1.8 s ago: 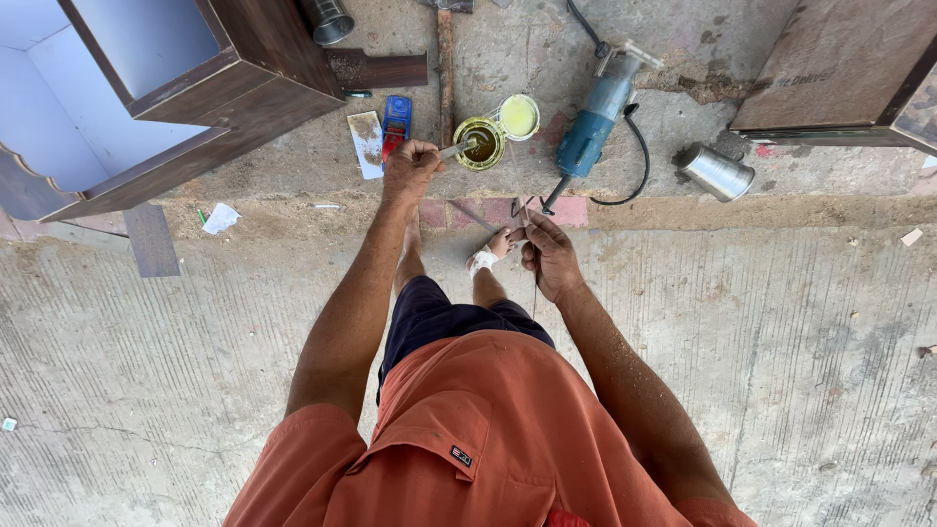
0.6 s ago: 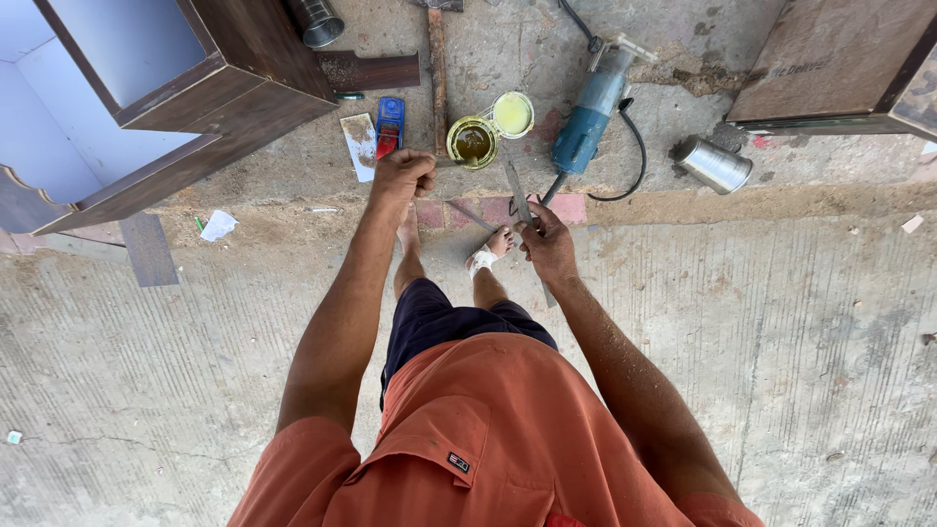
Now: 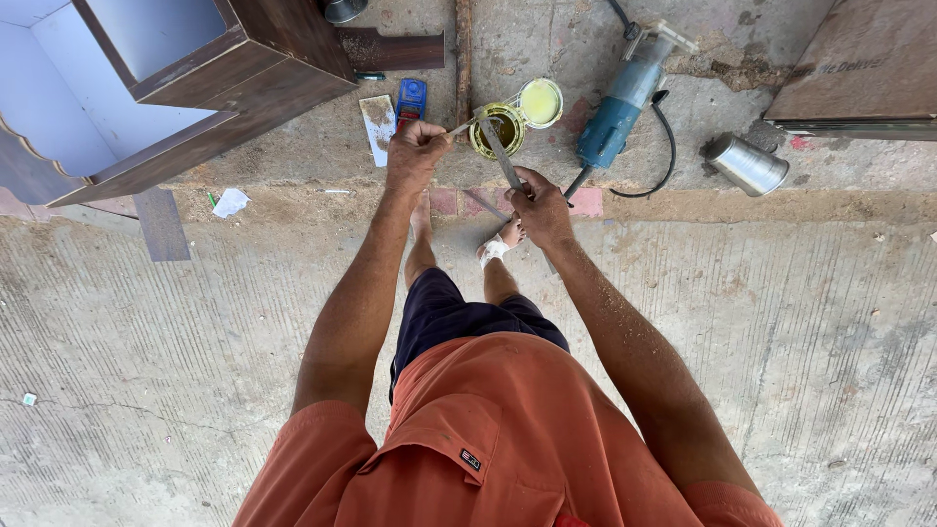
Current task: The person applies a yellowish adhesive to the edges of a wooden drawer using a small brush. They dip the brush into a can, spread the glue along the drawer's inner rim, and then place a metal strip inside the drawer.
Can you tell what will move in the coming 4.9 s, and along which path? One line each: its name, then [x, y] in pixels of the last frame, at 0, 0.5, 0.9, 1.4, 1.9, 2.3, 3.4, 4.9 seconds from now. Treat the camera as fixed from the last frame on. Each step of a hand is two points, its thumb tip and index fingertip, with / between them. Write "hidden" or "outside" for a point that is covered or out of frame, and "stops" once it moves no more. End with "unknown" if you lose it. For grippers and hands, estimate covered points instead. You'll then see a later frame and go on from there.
small flat glue spreader: [460, 129] [461, 124] [475, 148] [483, 166] [503, 213] [465, 129] [458, 101] [480, 173]
left hand: [453, 130]/[451, 128] [455, 130]/[452, 124] [462, 156]/[461, 152] [465, 174]/[463, 171] [483, 222]/[480, 222] [450, 132]/[448, 131] [451, 99]/[449, 94] [475, 171]/[477, 165]
right hand: [508, 191]/[511, 166] [509, 190]/[515, 167] [509, 194]/[521, 170] [530, 225]/[524, 206] [529, 226]/[536, 197] [532, 227]/[529, 199] [531, 228]/[527, 201] [522, 225]/[523, 203]

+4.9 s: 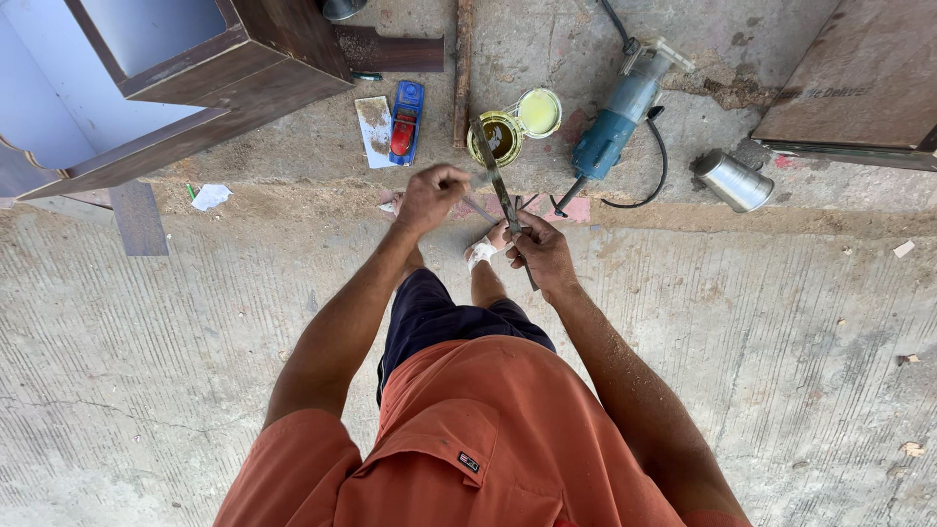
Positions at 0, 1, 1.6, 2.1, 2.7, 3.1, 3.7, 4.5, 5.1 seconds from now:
long thin dark edging strip: [502, 196] [503, 191] [504, 180] [502, 179] [500, 177] [500, 177] [490, 191] [462, 185] [468, 171]
small flat glue spreader: [476, 180] [504, 238] [502, 220] [506, 227] [508, 246] [505, 244] [489, 247] [462, 255] [439, 258]
left hand: [471, 178]/[473, 172] [494, 245]/[494, 239] [493, 223]/[494, 226] [493, 234]/[492, 231] [494, 250]/[491, 244] [490, 249]/[489, 245] [473, 252]/[472, 244] [445, 258]/[447, 246] [418, 274]/[415, 268]
right hand: [516, 233]/[517, 211] [531, 256]/[536, 229] [532, 258]/[539, 225] [532, 258]/[545, 224] [528, 257]/[545, 222] [529, 258]/[543, 223] [513, 210]/[492, 210] [482, 219]/[463, 227] [480, 201]/[460, 206]

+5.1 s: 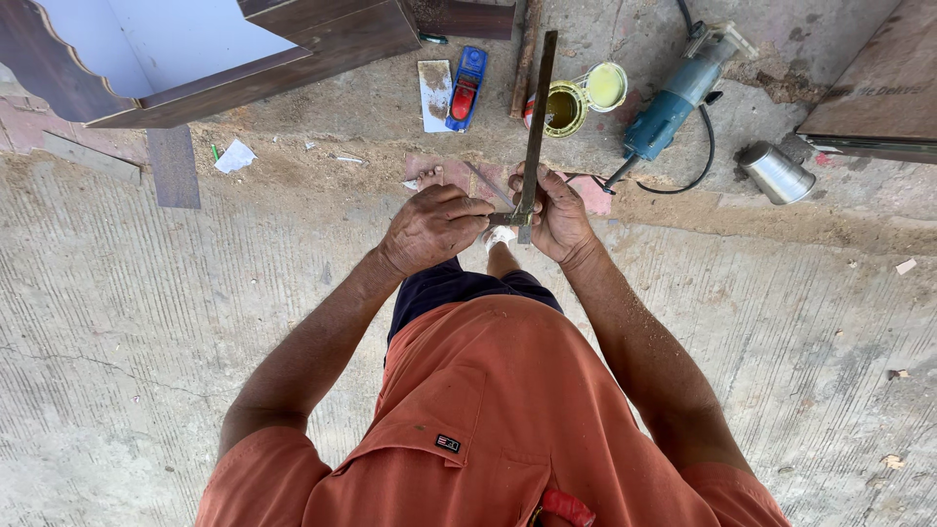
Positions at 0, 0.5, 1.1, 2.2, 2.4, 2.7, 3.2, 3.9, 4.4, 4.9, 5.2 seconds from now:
long thin dark edging strip: [536, 138] [529, 123] [524, 117] [538, 115] [539, 119] [540, 123] [551, 133] [555, 140] [599, 151] [623, 166] [633, 158]
small flat glue spreader: [504, 218] [496, 211] [502, 204] [500, 216] [490, 236] [502, 204] [493, 250] [511, 224] [524, 239] [559, 234] [519, 219]
left hand: [480, 233]/[480, 226] [479, 213]/[476, 204] [484, 206]/[483, 196] [483, 218]/[487, 209] [474, 236]/[481, 226] [473, 208]/[483, 198] [476, 245]/[481, 241] [486, 224]/[489, 216] [501, 236]/[505, 231] [540, 233]/[542, 225] [502, 221]/[503, 213]
right hand: [544, 168]/[523, 172] [548, 159]/[529, 159] [534, 165]/[527, 160] [543, 158]/[532, 152] [544, 161]/[533, 155] [543, 173]/[536, 164] [554, 180]/[544, 168] [556, 183]/[548, 168] [590, 199]/[584, 183] [613, 217]/[606, 202] [624, 202]/[617, 187]

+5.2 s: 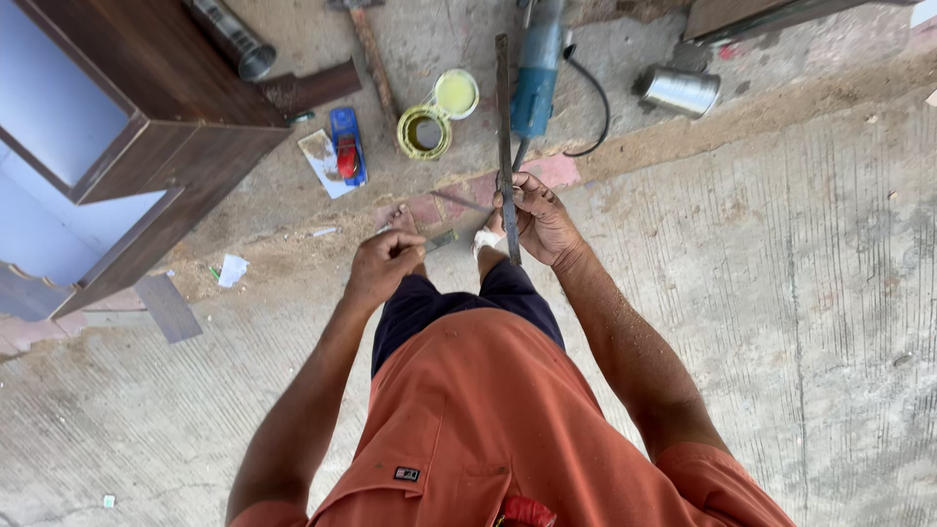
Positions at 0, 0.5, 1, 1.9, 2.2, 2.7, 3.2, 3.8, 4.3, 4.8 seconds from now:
long thin dark edging strip: [505, 146] [609, 69] [608, 33] [586, 3] outside [600, 3] [601, 17] [588, 26] outside outside
small flat glue spreader: [438, 242] [439, 258] [449, 265] [456, 260] [453, 259] [457, 257] [461, 257] [455, 262] [467, 250] [471, 247]
left hand: [421, 251]/[422, 242] [426, 268]/[427, 264] [437, 273]/[437, 271] [446, 267]/[445, 264] [443, 267]/[443, 265] [446, 265]/[446, 264] [449, 265]/[449, 264] [444, 271]/[443, 269] [455, 257]/[454, 255] [458, 255]/[458, 251]
right hand: [515, 191]/[506, 177] [619, 79]/[609, 63] [631, 49]/[607, 45] [574, 83]/[597, 61] [603, 62]/[601, 54] [604, 71]/[599, 66] [614, 87]/[617, 77] [598, 96]/[606, 86] [923, 16]/[933, 11] outside

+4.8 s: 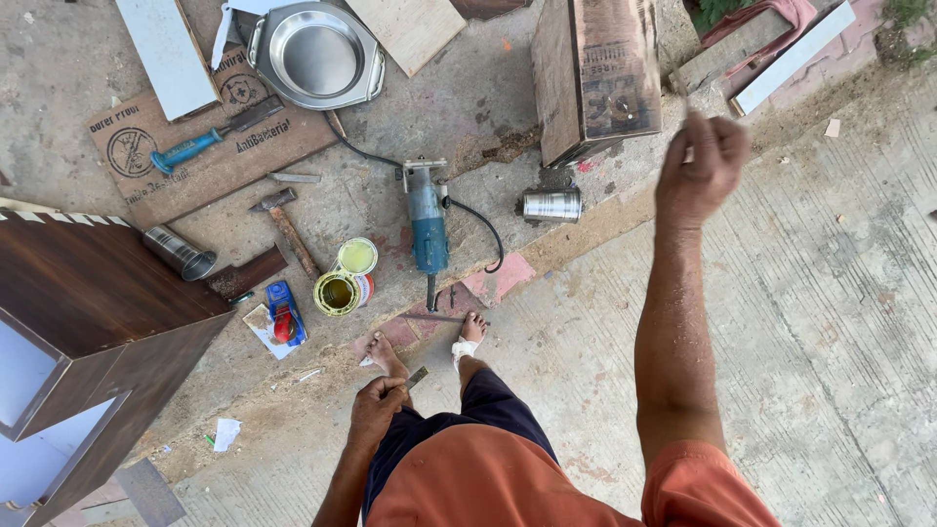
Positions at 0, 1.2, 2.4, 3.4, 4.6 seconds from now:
long thin dark edging strip: [685, 91] [608, 64] [637, 60] [649, 59] [616, 72]
small flat glue spreader: [416, 378] [418, 378] [420, 373] [422, 373] [430, 364]
left hand: [404, 389]/[405, 383] [407, 388]/[407, 384] [409, 383]/[411, 379] [411, 383]/[412, 380] [418, 374]/[415, 375]
right hand: [689, 117]/[688, 109] [612, 147]/[626, 111] [678, 122]/[684, 90] [651, 130]/[661, 110] [610, 174]/[666, 140]

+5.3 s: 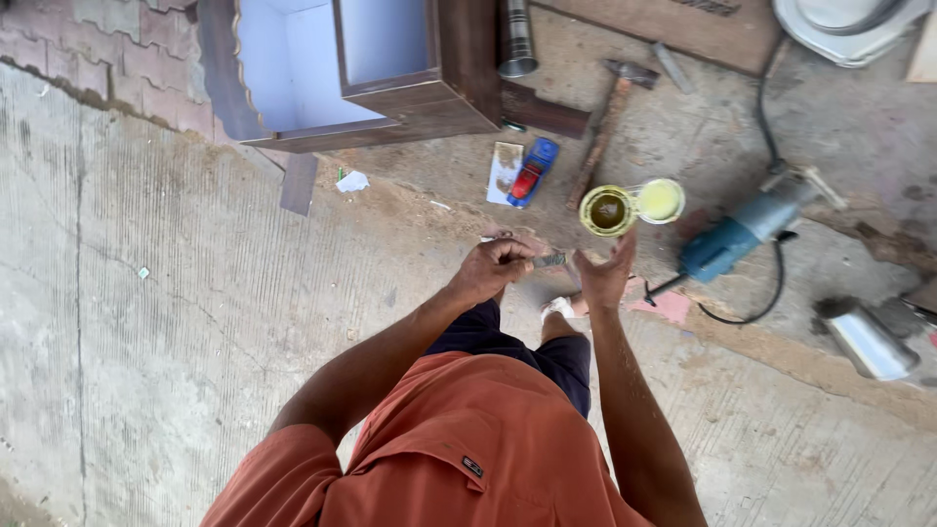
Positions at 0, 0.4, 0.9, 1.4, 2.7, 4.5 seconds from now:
open tin can of yellow adhesive: [608, 211] [609, 204] [521, 286] [395, 307] [347, 254] [376, 249]
small flat glue spreader: [546, 261] [463, 261] [425, 247] hidden [305, 122] hidden
left hand: [530, 266]/[532, 258] [446, 267]/[449, 262] [403, 247]/[409, 241] [398, 292]/[397, 291] [283, 119]/[296, 122] outside/[393, 2]
right hand: [571, 248]/[635, 215] [578, 200]/[668, 187] [509, 293]/[571, 270] [415, 309]/[434, 289] [341, 260]/[399, 266] [348, 252]/[417, 266]

